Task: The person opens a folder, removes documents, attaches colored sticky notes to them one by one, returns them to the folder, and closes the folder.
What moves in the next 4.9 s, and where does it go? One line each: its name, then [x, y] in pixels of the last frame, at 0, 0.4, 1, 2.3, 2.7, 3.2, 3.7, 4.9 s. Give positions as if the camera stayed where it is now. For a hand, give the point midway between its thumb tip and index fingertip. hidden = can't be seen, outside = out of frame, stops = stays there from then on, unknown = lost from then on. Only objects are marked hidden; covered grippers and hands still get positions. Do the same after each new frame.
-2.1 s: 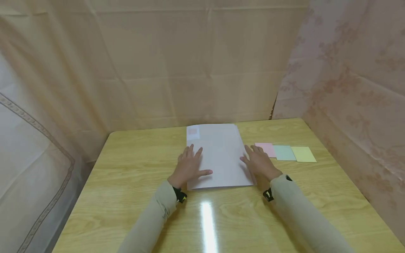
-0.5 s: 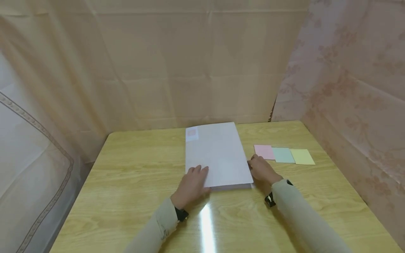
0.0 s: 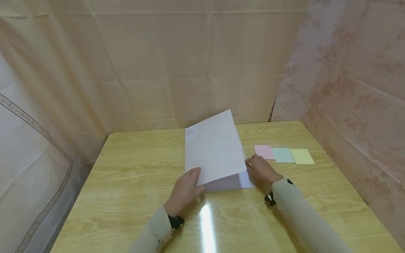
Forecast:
white folder with metal clip: [214, 150] [206, 149] [187, 153] [183, 158] [185, 160] stops
left hand: [202, 176] [194, 176] [181, 172] [123, 169] [134, 179] [161, 176] [163, 176] [188, 159]
right hand: [247, 165] [240, 160] [231, 168] stops

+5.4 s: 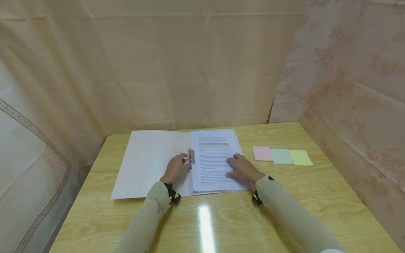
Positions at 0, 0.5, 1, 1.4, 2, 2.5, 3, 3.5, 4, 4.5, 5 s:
left hand: [190, 161] [191, 162] [191, 164] [190, 162] [189, 157] [189, 153] [189, 148] [191, 151] [189, 158] [191, 162] [192, 163]

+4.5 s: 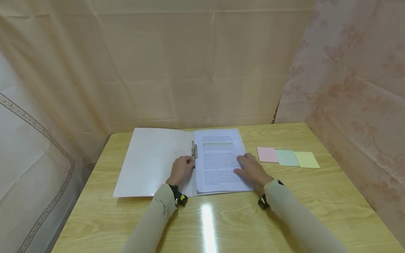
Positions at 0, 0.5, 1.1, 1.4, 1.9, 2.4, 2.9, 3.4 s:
left hand: [194, 161] [195, 163] [194, 162] [194, 161] [193, 162] [178, 158] [144, 157] [129, 165]
right hand: [236, 164] [240, 162] [244, 159] [242, 160] [245, 159] [249, 159] stops

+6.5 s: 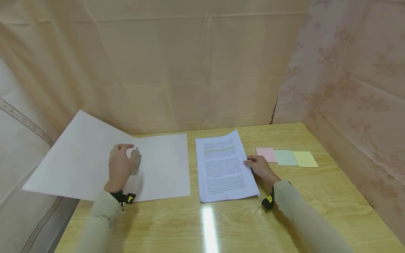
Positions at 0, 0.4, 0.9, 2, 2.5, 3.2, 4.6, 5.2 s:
left hand: [134, 149] [165, 156] [190, 164] [200, 171] stops
right hand: [246, 160] [246, 162] [247, 163] [245, 167] [249, 161] [263, 157] [262, 159] [267, 150]

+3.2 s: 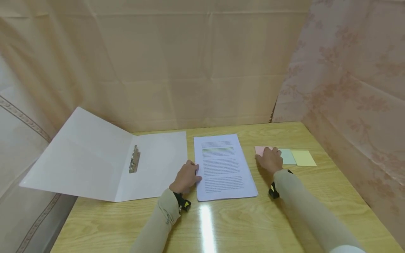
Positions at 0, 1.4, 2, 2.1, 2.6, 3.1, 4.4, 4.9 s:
pink sticky note pad: [264, 152] [261, 155] [260, 154] [259, 153] [249, 153] [238, 155] [221, 165] [221, 166]
left hand: [201, 172] [200, 172] [200, 171] [200, 170] [200, 167] [204, 163] [214, 162] [214, 161]
right hand: [261, 156] [261, 158] [265, 149] [265, 148] [254, 147] [245, 150] [228, 158] [224, 161]

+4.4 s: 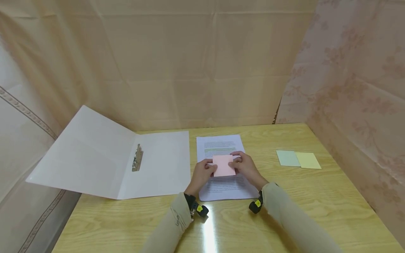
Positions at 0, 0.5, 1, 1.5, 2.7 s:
right hand: [231, 159] [227, 162] [220, 171] [220, 170] [231, 161]

